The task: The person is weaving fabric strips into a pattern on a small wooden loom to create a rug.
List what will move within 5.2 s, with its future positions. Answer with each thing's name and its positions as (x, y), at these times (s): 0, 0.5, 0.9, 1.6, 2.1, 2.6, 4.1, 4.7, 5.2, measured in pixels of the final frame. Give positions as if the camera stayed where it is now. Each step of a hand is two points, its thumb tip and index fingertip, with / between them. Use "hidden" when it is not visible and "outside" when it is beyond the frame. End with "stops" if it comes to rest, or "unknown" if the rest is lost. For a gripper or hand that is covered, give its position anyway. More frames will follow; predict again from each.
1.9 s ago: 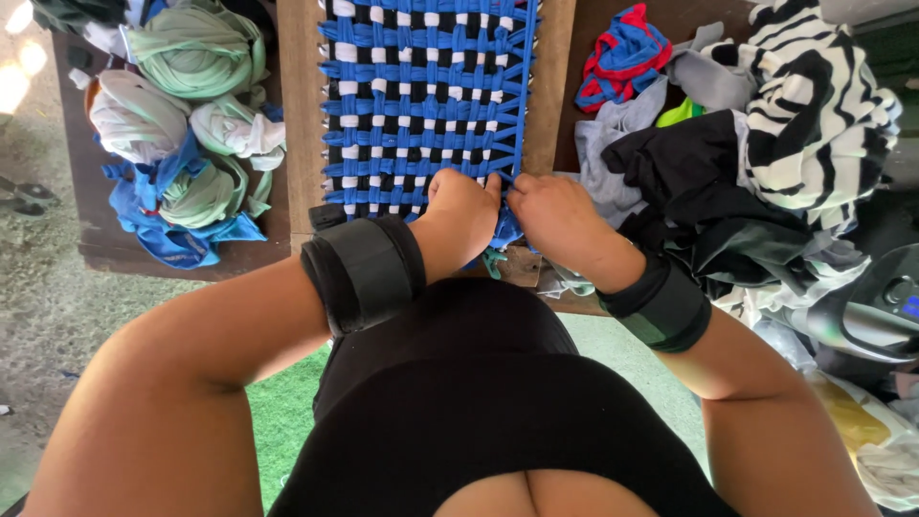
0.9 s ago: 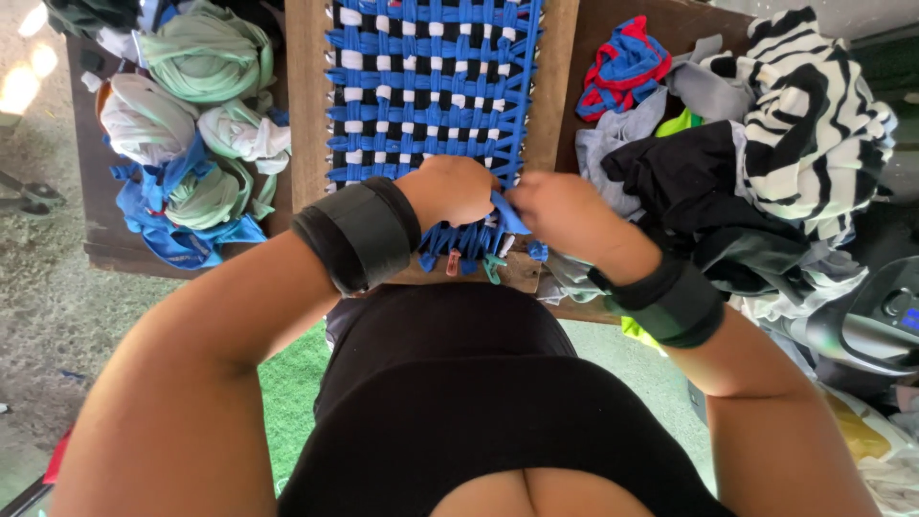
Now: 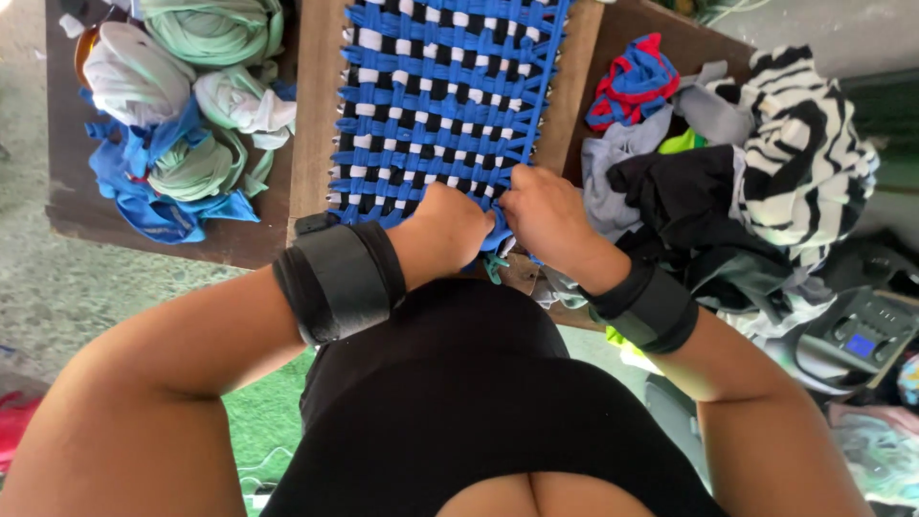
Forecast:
blue fabric strip: (498, 227) (498, 221) (497, 224) (502, 218) (498, 221) (499, 214) (538, 111) (538, 67) (536, 34)
left hand: (465, 242)/(473, 231) (472, 239)/(473, 238) (467, 244)/(482, 228) (464, 264)/(497, 205) (467, 272)/(497, 199) (486, 232)/(484, 219) (546, 54)/(533, 61) (477, 185)/(475, 156) (523, 158)/(489, 143)
right hand: (507, 214)/(510, 213) (505, 208)/(505, 193) (503, 192)/(510, 191) (522, 200)/(516, 190) (509, 195)/(514, 194) (509, 196)/(518, 196) (505, 178)/(508, 151) (519, 104)/(521, 104) (520, 57)/(525, 59)

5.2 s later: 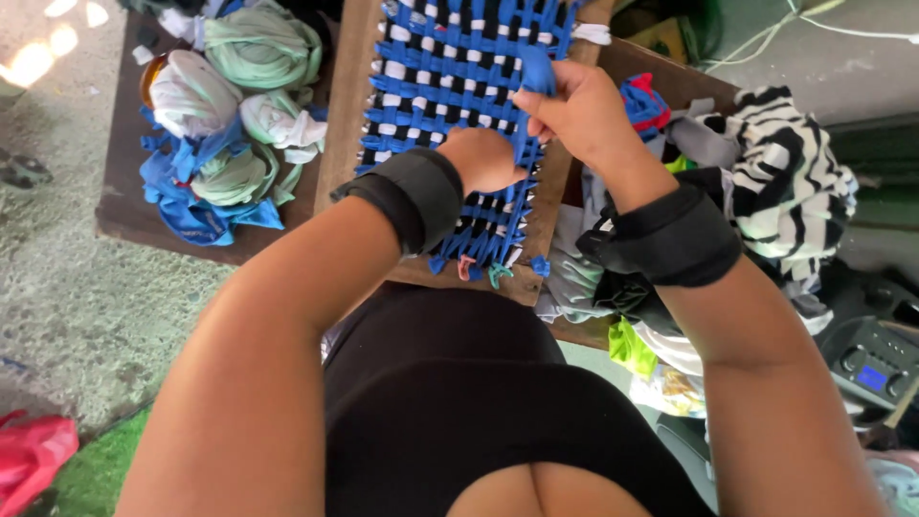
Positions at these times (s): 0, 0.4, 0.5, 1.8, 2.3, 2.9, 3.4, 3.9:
blue fabric strip: (534, 79) (506, 146) (512, 153) (496, 201) (495, 201) (513, 230) (522, 206) (507, 212)
left hand: (525, 187)/(494, 175) (510, 179)/(503, 178) (502, 185)/(504, 176) (502, 190)/(511, 186) (498, 213)/(499, 215) (484, 225)/(511, 200) (481, 231)/(495, 205) (470, 223)/(485, 196)
right hand: (521, 98)/(525, 100) (530, 150)/(524, 131) (512, 176)/(493, 120) (501, 185)/(477, 165) (510, 188)/(500, 168) (532, 232)/(527, 216) (543, 193)/(532, 183) (523, 203)/(525, 203)

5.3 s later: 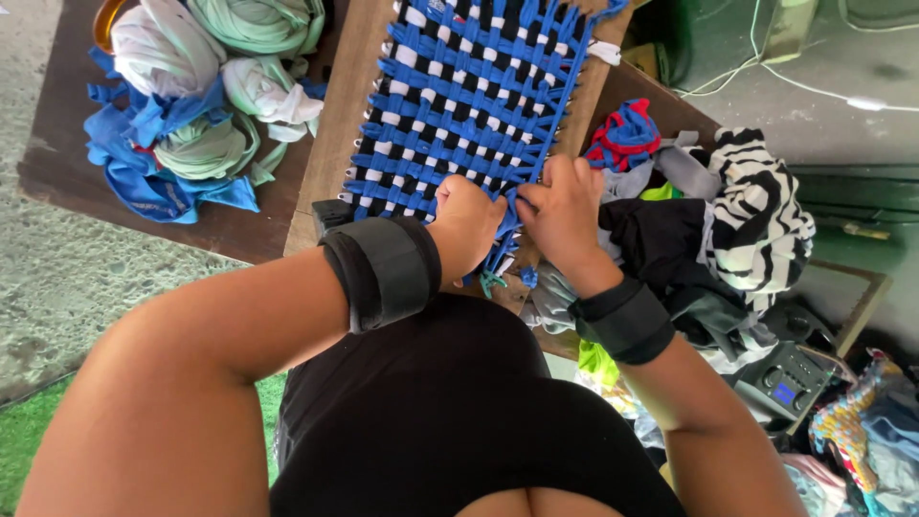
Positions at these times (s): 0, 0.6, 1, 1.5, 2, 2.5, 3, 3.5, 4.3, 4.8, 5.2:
blue fabric strip: (510, 213) (515, 210) (510, 221) (512, 215) (516, 210) (515, 204) (531, 175) (530, 155) (518, 183) (538, 177) (535, 162)
left hand: (441, 272)/(482, 211) (448, 267)/(486, 213) (459, 267)/(507, 194) (447, 271)/(502, 191) (449, 247)/(506, 188) (471, 232)/(506, 189) (484, 223)/(507, 214) (470, 242)/(498, 224) (511, 166)/(500, 164) (485, 169)/(517, 169) (490, 204)/(494, 171)
right hand: (516, 204)/(522, 194) (523, 197)/(529, 185) (515, 201)/(528, 191) (523, 188)/(530, 188) (526, 190)/(527, 189) (524, 187)/(532, 185) (547, 172)/(560, 164) (540, 127)/(556, 119) (542, 174)/(546, 180) (588, 178)/(560, 177) (578, 144)/(575, 130)

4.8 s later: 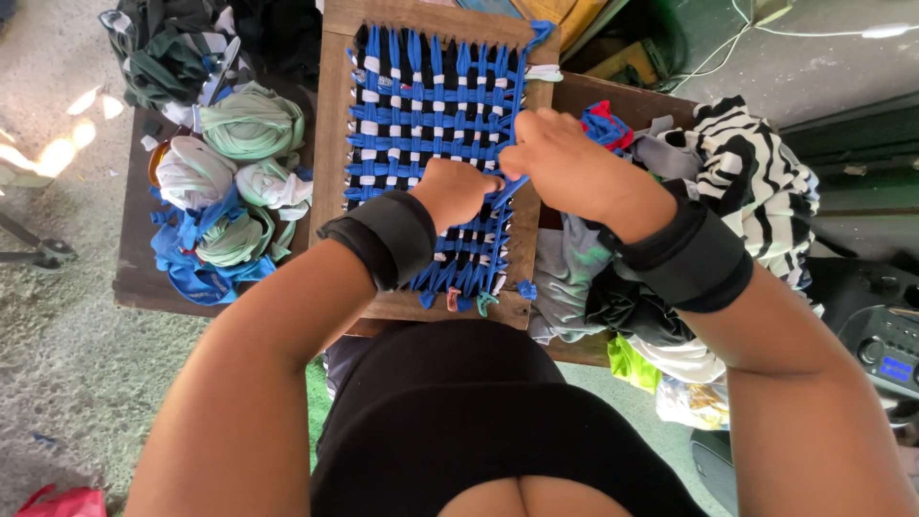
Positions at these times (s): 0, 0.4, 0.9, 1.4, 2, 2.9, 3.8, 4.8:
blue fabric strip: (508, 188) (497, 176) (486, 175) (500, 175) (452, 178) (493, 209) (503, 197) (494, 203)
left hand: (470, 196)/(501, 188) (483, 224)/(482, 196) (498, 202)/(493, 193) (489, 195)/(476, 197) (499, 223)/(492, 197) (474, 242)/(477, 219) (451, 223)/(473, 202) (465, 231)/(491, 195)
right hand: (536, 175)/(508, 181) (500, 148)/(494, 138) (492, 165)/(474, 155) (508, 176)/(509, 168) (458, 178)/(454, 178) (500, 199)/(498, 198) (513, 224)/(518, 222) (494, 188)/(496, 181)

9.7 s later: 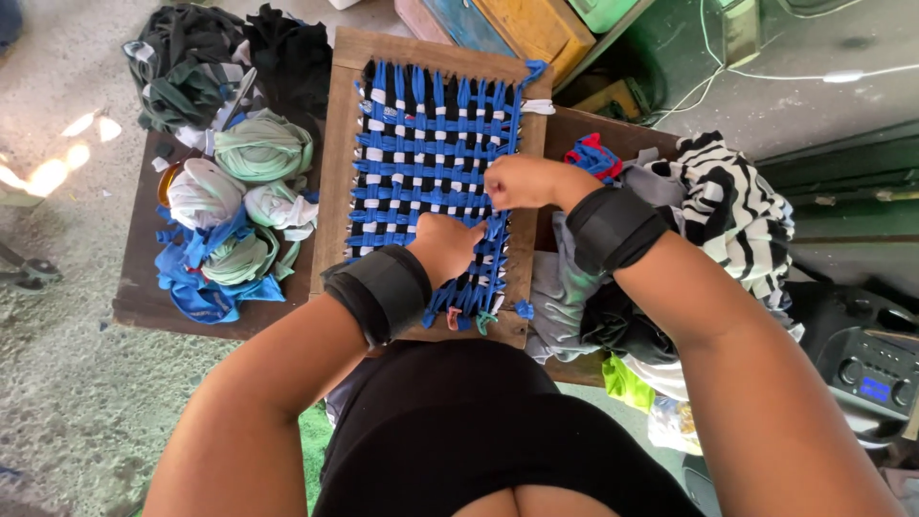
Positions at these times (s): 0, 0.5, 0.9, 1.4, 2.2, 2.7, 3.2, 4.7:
blue fabric strip: (494, 224) (510, 171) (491, 151) (533, 143) (489, 195) stops
left hand: (462, 249)/(486, 222) (496, 175)/(493, 175) (479, 125)/(482, 129) (538, 160)/(519, 153) (435, 245)/(477, 220) (434, 238)/(457, 212) (463, 188)/(475, 200) (468, 160)/(464, 163)
right hand: (501, 204)/(503, 199) (513, 169)/(517, 161) (501, 223)/(509, 169) (502, 224)/(513, 170) (517, 198)/(513, 171) (510, 203)/(513, 171) (505, 202)/(503, 180) (508, 200)/(500, 181)

